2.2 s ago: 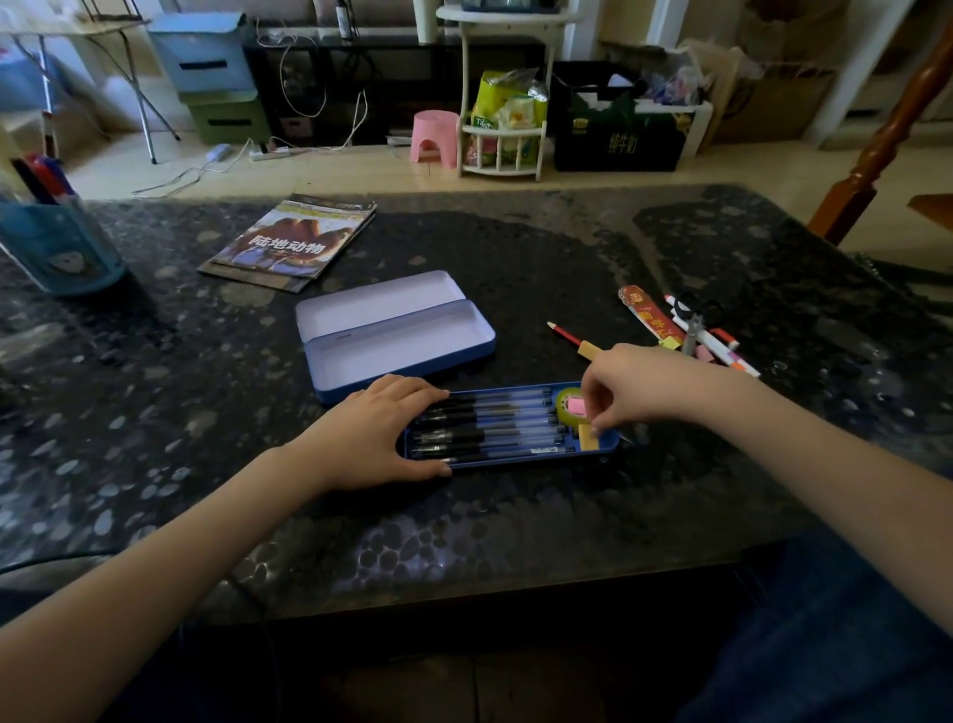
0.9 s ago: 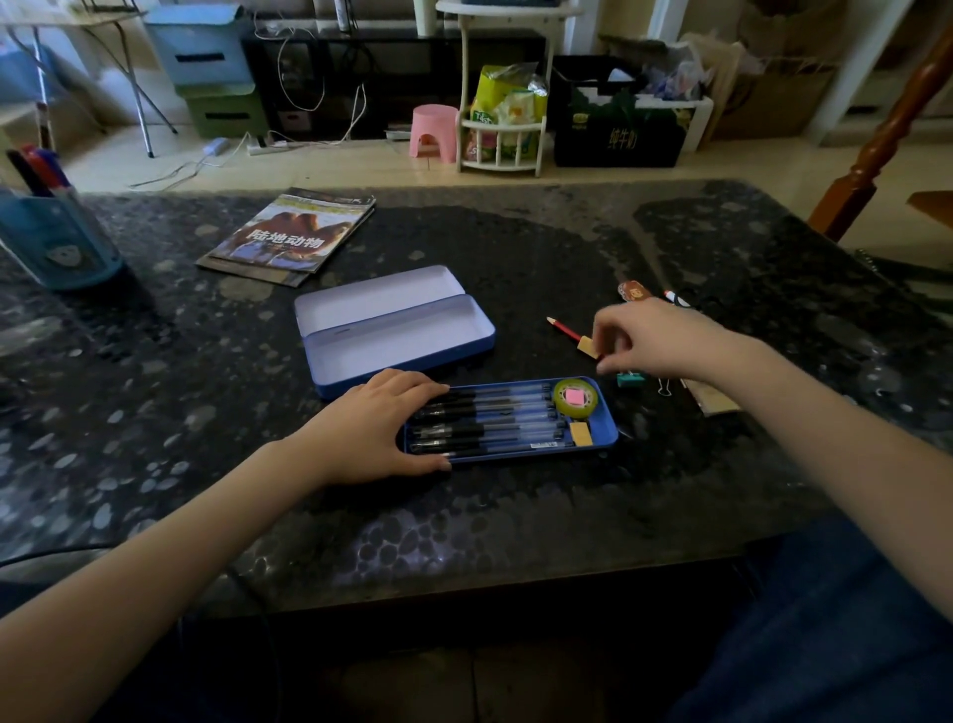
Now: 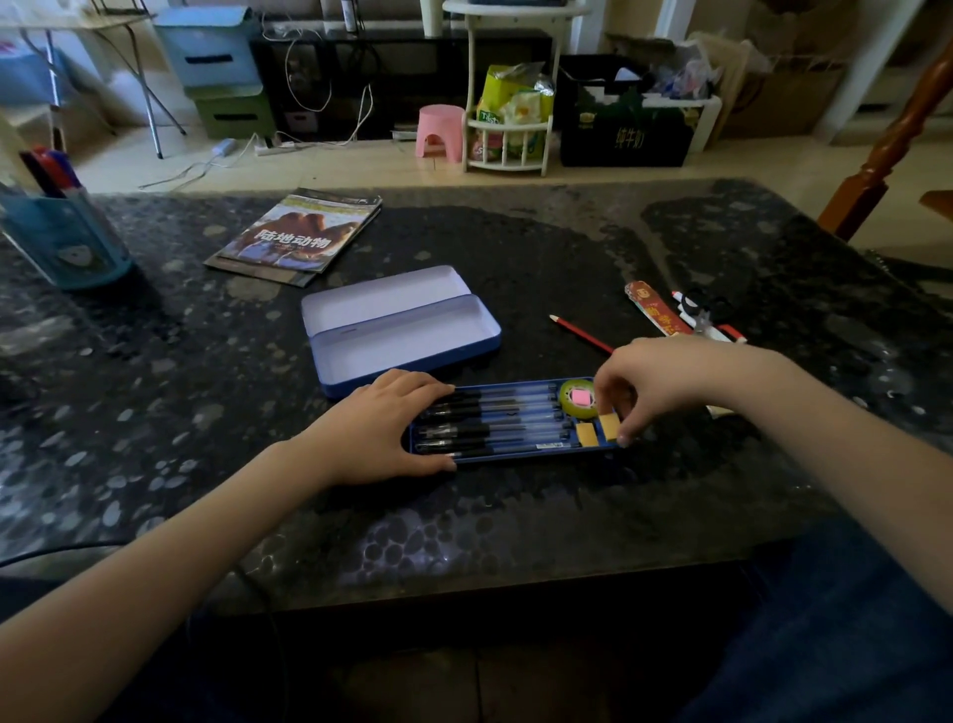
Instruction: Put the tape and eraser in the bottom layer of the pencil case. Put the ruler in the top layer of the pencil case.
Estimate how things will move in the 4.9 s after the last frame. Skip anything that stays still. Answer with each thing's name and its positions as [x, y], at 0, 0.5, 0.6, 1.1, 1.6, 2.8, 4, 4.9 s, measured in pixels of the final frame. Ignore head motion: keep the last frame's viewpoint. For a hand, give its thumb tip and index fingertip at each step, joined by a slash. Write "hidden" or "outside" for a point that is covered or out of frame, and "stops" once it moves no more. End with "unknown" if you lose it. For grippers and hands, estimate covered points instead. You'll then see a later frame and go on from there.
blue pencil case tray with pens: [514, 420] [514, 420] [514, 420] [514, 420] [514, 420] [518, 412] [463, 347] [462, 307]
blue hinged tin pencil case: [399, 328] [399, 328] [399, 328] [399, 328] [399, 328] [399, 328] [423, 291] [514, 394]
left hand: [457, 462]/[457, 382] [458, 461]/[459, 381] [459, 462]/[459, 381] [456, 462]/[459, 381] [457, 463]/[459, 381] [462, 450]/[451, 374] [377, 341]/[381, 334] [484, 452]/[479, 445]
right hand: [609, 443]/[601, 414] [603, 441]/[602, 420] [600, 438]/[601, 419] [570, 436]/[583, 417] [573, 437]/[586, 420] [656, 379]/[649, 377] [516, 326]/[509, 285] [642, 310]/[641, 307]

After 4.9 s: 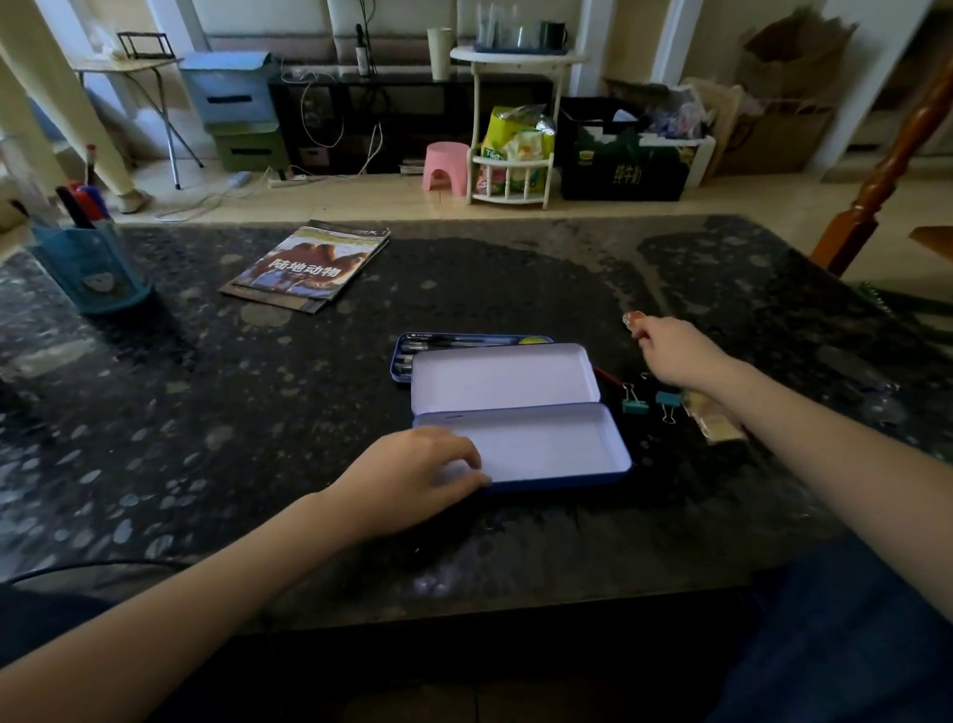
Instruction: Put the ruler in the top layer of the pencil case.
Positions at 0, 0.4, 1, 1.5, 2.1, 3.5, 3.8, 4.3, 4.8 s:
dark red bookmark ruler with gold lettering: hidden hidden hidden hidden hidden hidden [639, 361] [649, 376] [577, 298]
red lion bookmark ruler: hidden hidden hidden hidden [663, 361] [603, 297] [540, 302] [460, 351] [455, 347]
green bookmark ruler: hidden hidden hidden hidden hidden [579, 300] [514, 291] [431, 337] [428, 328]
left hand: [486, 475]/[481, 468] [458, 432]/[460, 432] [459, 431]/[460, 432] [458, 433]/[461, 434] [458, 433]/[459, 436] [514, 345]/[509, 330] [555, 308]/[563, 311] [477, 349]/[481, 356] [470, 332]/[481, 346]
right hand: [640, 339]/[638, 336] [656, 354]/[675, 341] [661, 338]/[657, 334] [620, 352]/[680, 329] [618, 360]/[653, 334] [554, 268]/[547, 254] [508, 262]/[506, 247] [599, 355]/[619, 327] [536, 249]/[530, 237]

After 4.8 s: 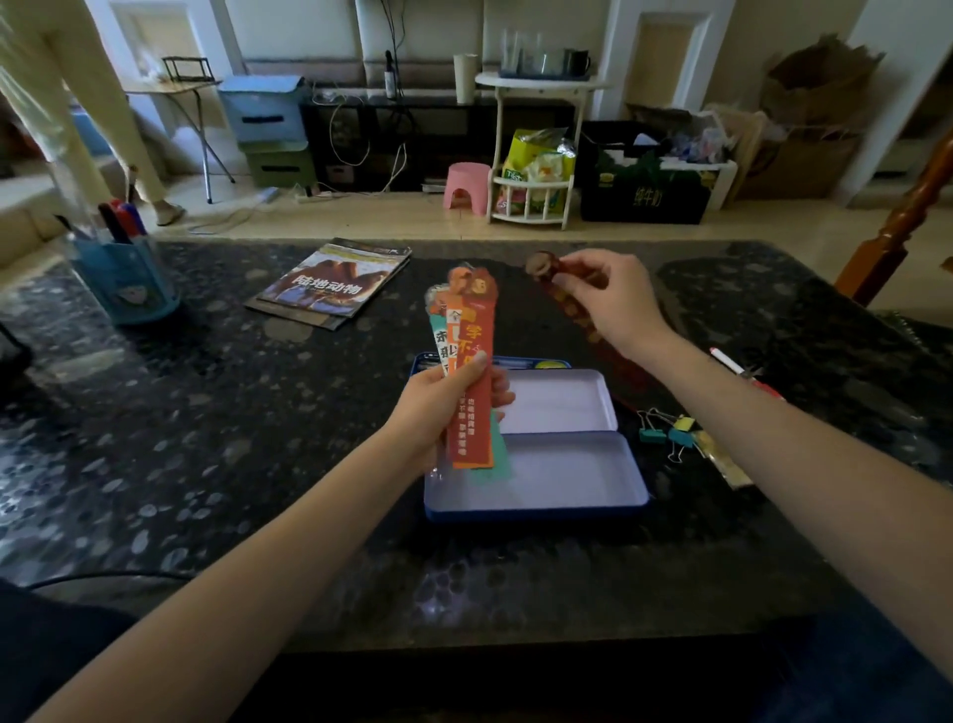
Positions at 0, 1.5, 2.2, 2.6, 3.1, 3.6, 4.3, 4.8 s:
dark red bookmark ruler with gold lettering: [596, 328] [519, 500] [537, 500] [538, 500] [538, 500] [538, 500] [538, 500] hidden
red lion bookmark ruler: [472, 373] [402, 480] [408, 479] [406, 458] [471, 463] [484, 457] [558, 464] [537, 495]
orange bookmark ruler: hidden hidden hidden hidden [497, 506] [436, 410] [406, 412] [416, 450]
purple-blue bookmark ruler: hidden hidden hidden hidden [425, 391] [455, 479] [391, 443] [378, 486]
green bookmark ruler: [445, 350] hidden hidden hidden hidden [479, 548] hidden hidden
left hand: [487, 356]/[497, 370] [453, 483]/[434, 461] [454, 495]/[438, 462] [436, 388]/[437, 439] [464, 409]/[475, 412] [467, 419]/[471, 409] [420, 379]/[419, 377] [446, 424]/[440, 423]
right hand: [556, 276]/[550, 264] [514, 495]/[520, 487] [606, 494]/[603, 479] [559, 468]/[555, 455] [460, 470]/[474, 461] [483, 461]/[483, 455] [558, 447]/[539, 442] [535, 489]/[532, 480]

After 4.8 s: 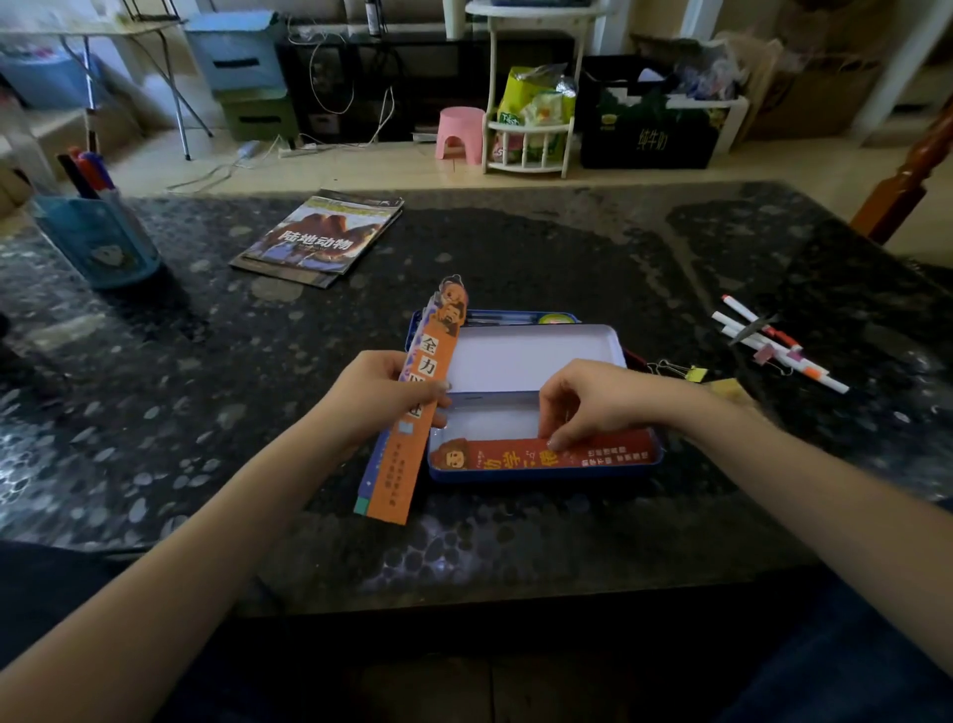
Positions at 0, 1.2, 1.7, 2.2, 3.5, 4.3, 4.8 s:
orange bookmark ruler: [417, 410] [447, 422] [496, 428] [498, 406] [543, 423] [540, 463] [540, 463]
purple-blue bookmark ruler: [380, 447] hidden [458, 424] [450, 403] [405, 430] [410, 460] [409, 460]
green bookmark ruler: hidden hidden [425, 541] [438, 519] [339, 503] hidden hidden
left hand: [448, 382]/[441, 381] [476, 403]/[471, 404] [499, 387]/[495, 402] [480, 385]/[469, 376] [453, 401]/[437, 396] [469, 448]/[468, 432] [467, 451]/[468, 431]
right hand: [542, 446]/[539, 437] [565, 452]/[561, 432] [498, 375]/[500, 373] [489, 387]/[487, 377] [541, 407]/[535, 403] [531, 463]/[542, 440] [604, 466]/[585, 443]

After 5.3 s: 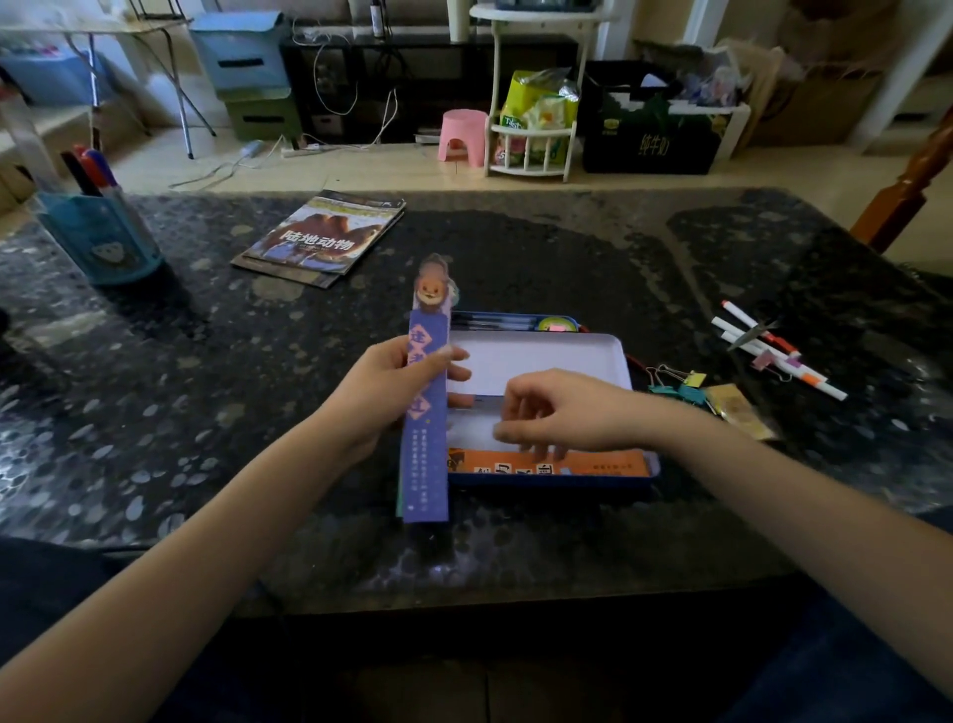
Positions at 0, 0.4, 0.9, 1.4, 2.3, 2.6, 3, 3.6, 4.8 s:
purple-blue bookmark ruler: [427, 400] [463, 395] [489, 384] [533, 425] [546, 461] stops
pale pink bookmark ruler: hidden hidden [448, 381] [388, 334] [433, 364] [434, 368] [436, 369] [436, 368] [496, 364]
green bookmark ruler: hidden hidden [484, 484] [380, 370] [407, 390] [408, 391] [410, 391] [410, 390] [403, 379]
left hand: [455, 349]/[460, 353] [461, 386]/[482, 347] [455, 372]/[465, 355] [399, 331]/[408, 316] [441, 365]/[443, 344] [445, 367]/[448, 348] [446, 364]/[450, 349] [448, 363]/[448, 351] [423, 330]/[434, 345]
right hand: [486, 429]/[504, 426] [462, 401]/[477, 421] [495, 385]/[504, 402] [541, 410]/[529, 404] [549, 461]/[553, 445] [545, 469]/[552, 450] [579, 467]/[563, 458] [583, 466]/[588, 452] [508, 380]/[523, 378]

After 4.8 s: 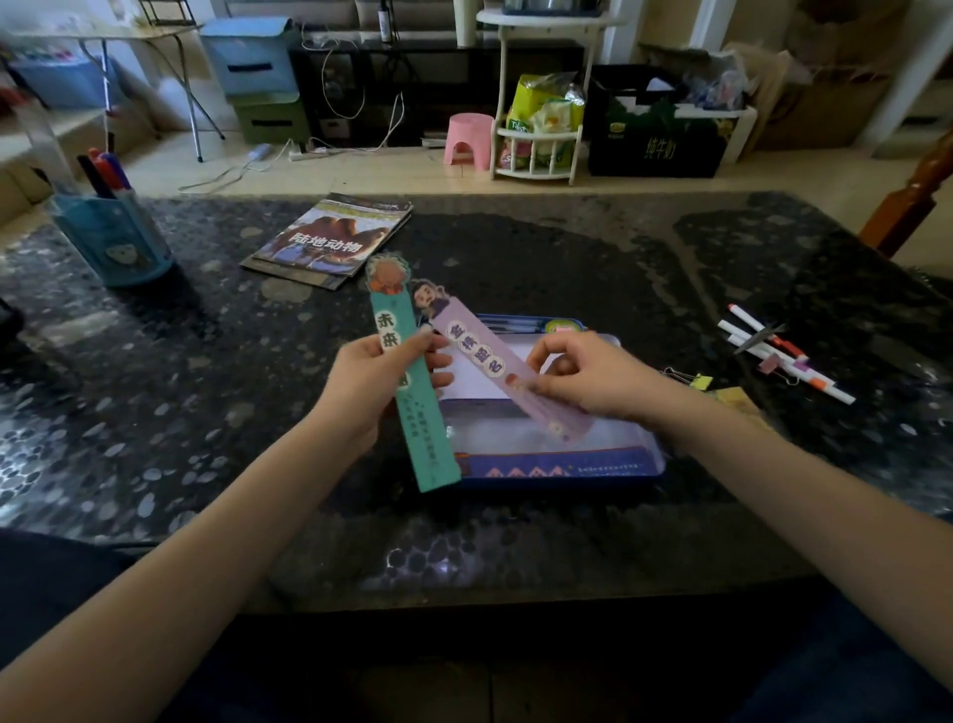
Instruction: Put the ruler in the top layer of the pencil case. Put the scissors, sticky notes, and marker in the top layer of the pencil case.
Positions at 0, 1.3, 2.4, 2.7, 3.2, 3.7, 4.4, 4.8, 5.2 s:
pale pink bookmark ruler: [503, 365] [546, 467] [546, 472] [546, 472] [546, 472] hidden hidden hidden hidden
green bookmark ruler: [411, 380] [415, 454] [447, 420] [461, 413] [533, 405] [547, 463] stops
left hand: [431, 331]/[442, 347] [477, 446]/[460, 446] [455, 368]/[473, 343] [453, 371]/[465, 332] [460, 383]/[460, 378] [473, 460]/[479, 447] [470, 471]/[479, 456] [467, 471]/[480, 454] [459, 431]/[476, 406]
right hand: [514, 382]/[529, 380] [559, 470]/[567, 451] [468, 423]/[469, 428] [461, 429]/[463, 432] [549, 400]/[554, 393] [559, 458]/[563, 449] [572, 472]/[588, 450] [613, 475]/[600, 452] [629, 428]/[606, 419]

